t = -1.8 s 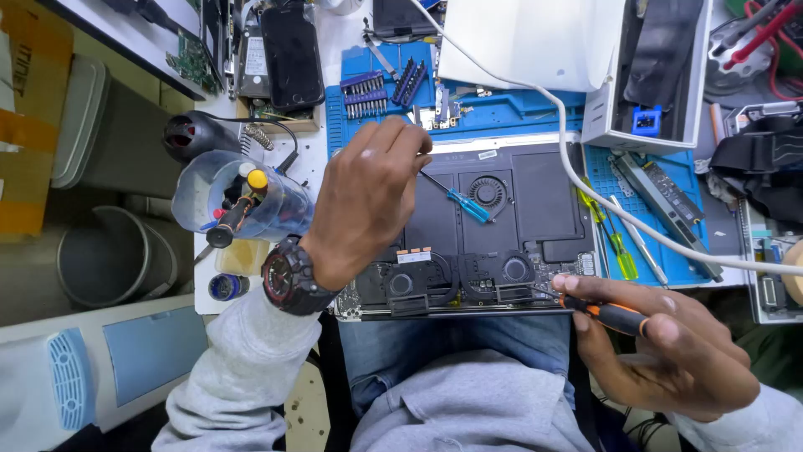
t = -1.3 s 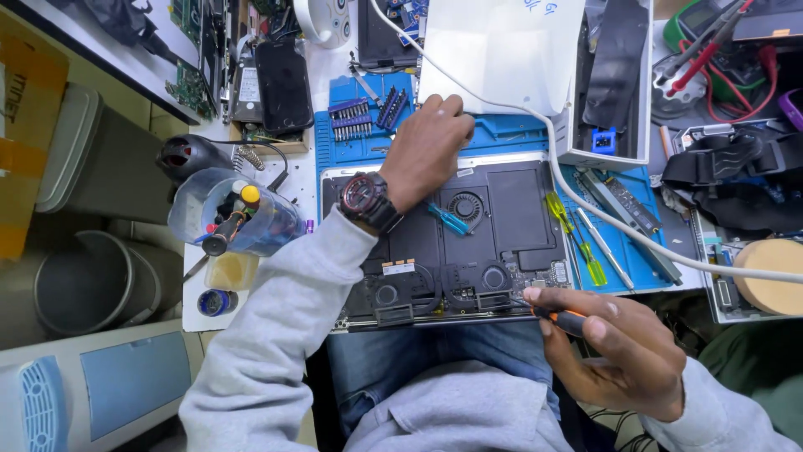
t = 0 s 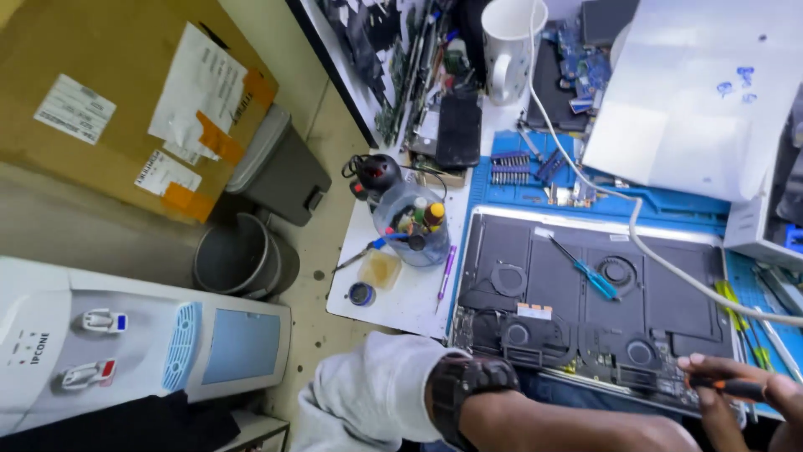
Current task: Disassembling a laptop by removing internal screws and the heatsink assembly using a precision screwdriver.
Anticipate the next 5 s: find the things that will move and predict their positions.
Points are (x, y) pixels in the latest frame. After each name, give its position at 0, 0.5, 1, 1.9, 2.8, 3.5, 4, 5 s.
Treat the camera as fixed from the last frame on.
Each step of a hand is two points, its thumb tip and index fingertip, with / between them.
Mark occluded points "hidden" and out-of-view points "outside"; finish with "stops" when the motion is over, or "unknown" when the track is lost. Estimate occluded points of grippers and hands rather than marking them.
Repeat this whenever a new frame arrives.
orange and black precision screwdriver: (734, 387) (731, 371) (741, 376) (702, 310) (698, 327) (698, 321) (686, 312) (701, 307)
right hand: (707, 380)/(719, 368) (700, 362)/(693, 340) (717, 382)/outside (681, 311)/(748, 301) (722, 328)/(692, 327) (731, 321)/(706, 314) (690, 316)/(733, 304) (682, 316)/(750, 298)

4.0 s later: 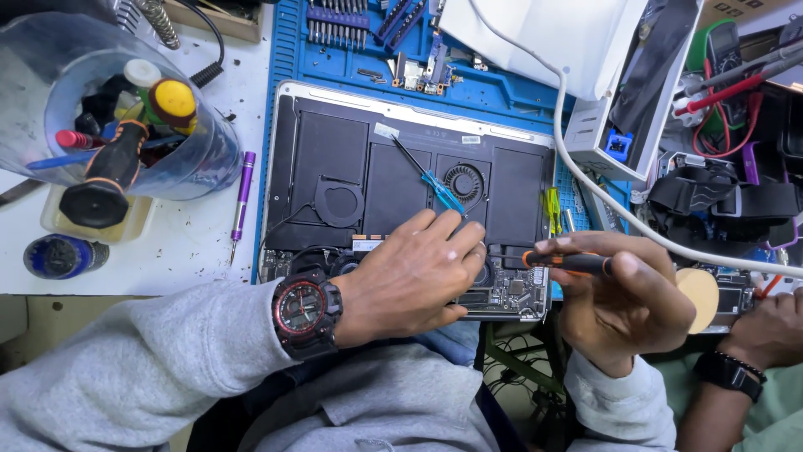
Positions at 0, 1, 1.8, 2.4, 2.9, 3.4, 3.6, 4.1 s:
right hand: (568, 261)/(632, 264) (555, 256)/(651, 256) (554, 264)/(648, 266) (535, 258)/(644, 273) (552, 262)/(653, 260) (535, 252)/(647, 269) (541, 266)/(644, 264) (537, 256)/(651, 268)

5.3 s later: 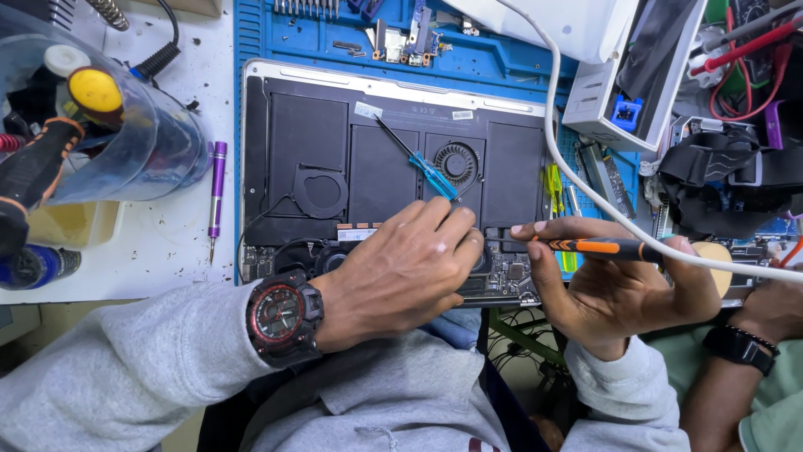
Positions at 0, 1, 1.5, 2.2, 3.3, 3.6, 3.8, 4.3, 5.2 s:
orange and black precision screwdriver: (592, 247) (590, 272) (605, 285) (644, 305) (597, 289) (585, 292) (578, 293) (559, 288) (566, 287)
left hand: (462, 290)/(461, 251) (445, 293)/(475, 231) (445, 309)/(482, 241) (477, 254)/(478, 246) (456, 245)/(478, 226) stops
right hand: (538, 235)/(657, 251) (533, 257)/(653, 287) (661, 285)/(552, 257) (580, 279)/(733, 337) (556, 263)/(695, 334) (542, 263)/(670, 333) (526, 272)/(645, 327) (528, 273)/(623, 325) (540, 275)/(642, 318)

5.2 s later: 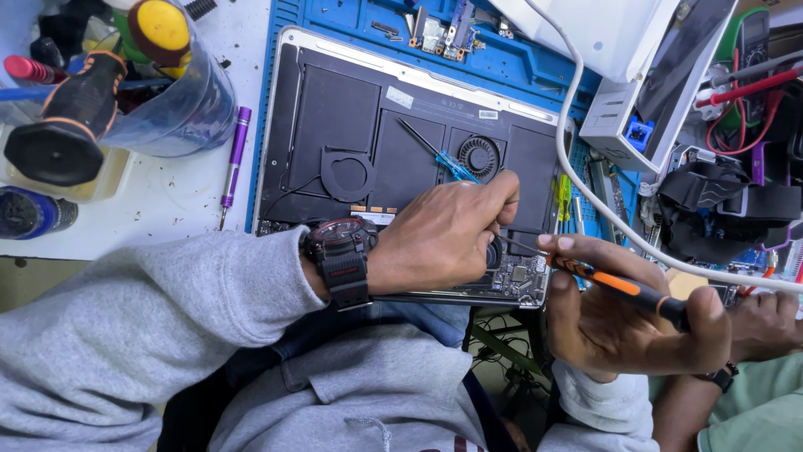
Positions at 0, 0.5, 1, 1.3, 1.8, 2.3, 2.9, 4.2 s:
orange and black precision screwdriver: (607, 280) (605, 288) (613, 284) (627, 288) (688, 299) (726, 313) (735, 362) (640, 341)
left hand: (473, 236)/(500, 219) (475, 237)/(499, 219) (476, 238)/(500, 220) (474, 239)/(500, 220) (460, 241)/(515, 224) (530, 282)/(529, 252) (501, 109)/(520, 126) (401, 299)/(409, 213)
right hand: (570, 270)/(701, 308) (550, 259)/(682, 316) (567, 261)/(713, 309) (587, 268)/(734, 320) (627, 273)/outside (641, 287)/outside (640, 336)/outside (672, 344)/(628, 326)

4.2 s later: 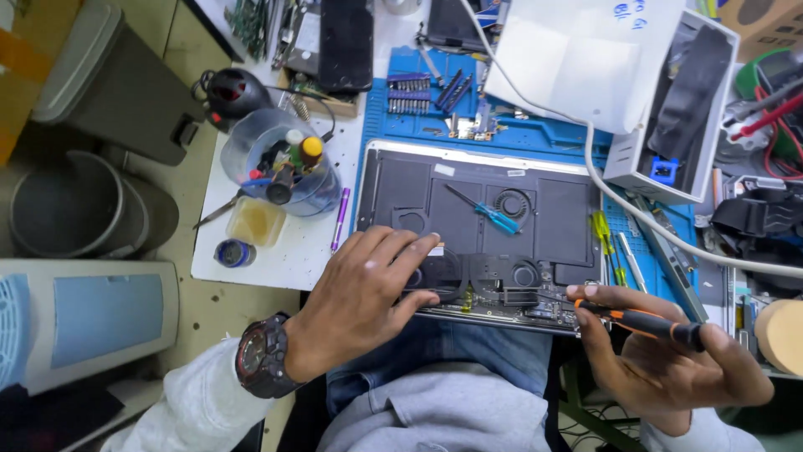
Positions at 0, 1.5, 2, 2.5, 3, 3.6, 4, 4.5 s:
orange and black precision screwdriver: (631, 319) (500, 277) (494, 258) (490, 247) (487, 255) (457, 253) (466, 237) (466, 240)
left hand: (438, 297)/(437, 233) (427, 297)/(426, 232) (422, 297)/(423, 227) (423, 286)/(421, 235) (424, 285)/(422, 235) (427, 284)/(427, 237) (441, 277)/(433, 238) (423, 253)/(457, 248)
right hand: (658, 318)/(619, 307) (525, 272)/(484, 261) (521, 249)/(487, 251) (512, 239)/(479, 245) (485, 268)/(480, 240) (475, 276)/(458, 237) (481, 263)/(465, 237) (469, 257)/(470, 236)

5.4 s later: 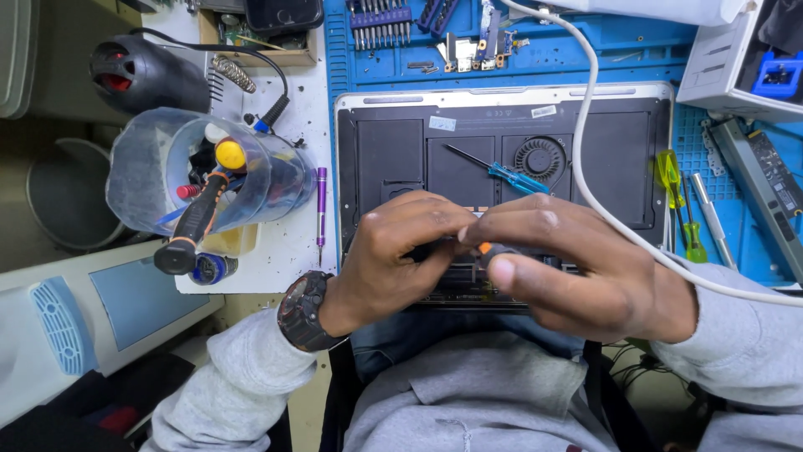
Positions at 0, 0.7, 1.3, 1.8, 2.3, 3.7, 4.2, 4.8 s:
orange and black precision screwdriver: (492, 255) (489, 257) (491, 261) (510, 258) (504, 253) (534, 338) stops
left hand: (458, 231)/(475, 235) (451, 232)/(480, 228) (461, 231)/(476, 231) (484, 275)/(482, 198) (480, 276)/(484, 200) (436, 238)/(440, 217) (427, 235)/(411, 227) (426, 235)/(406, 228)
right hand: (507, 270)/(498, 256) (506, 293)/(501, 273) (515, 305)/(506, 277) (497, 268)/(535, 269) (491, 267)/(529, 259) (520, 339)/(526, 298) (518, 335)/(517, 300) (504, 321)/(527, 304)

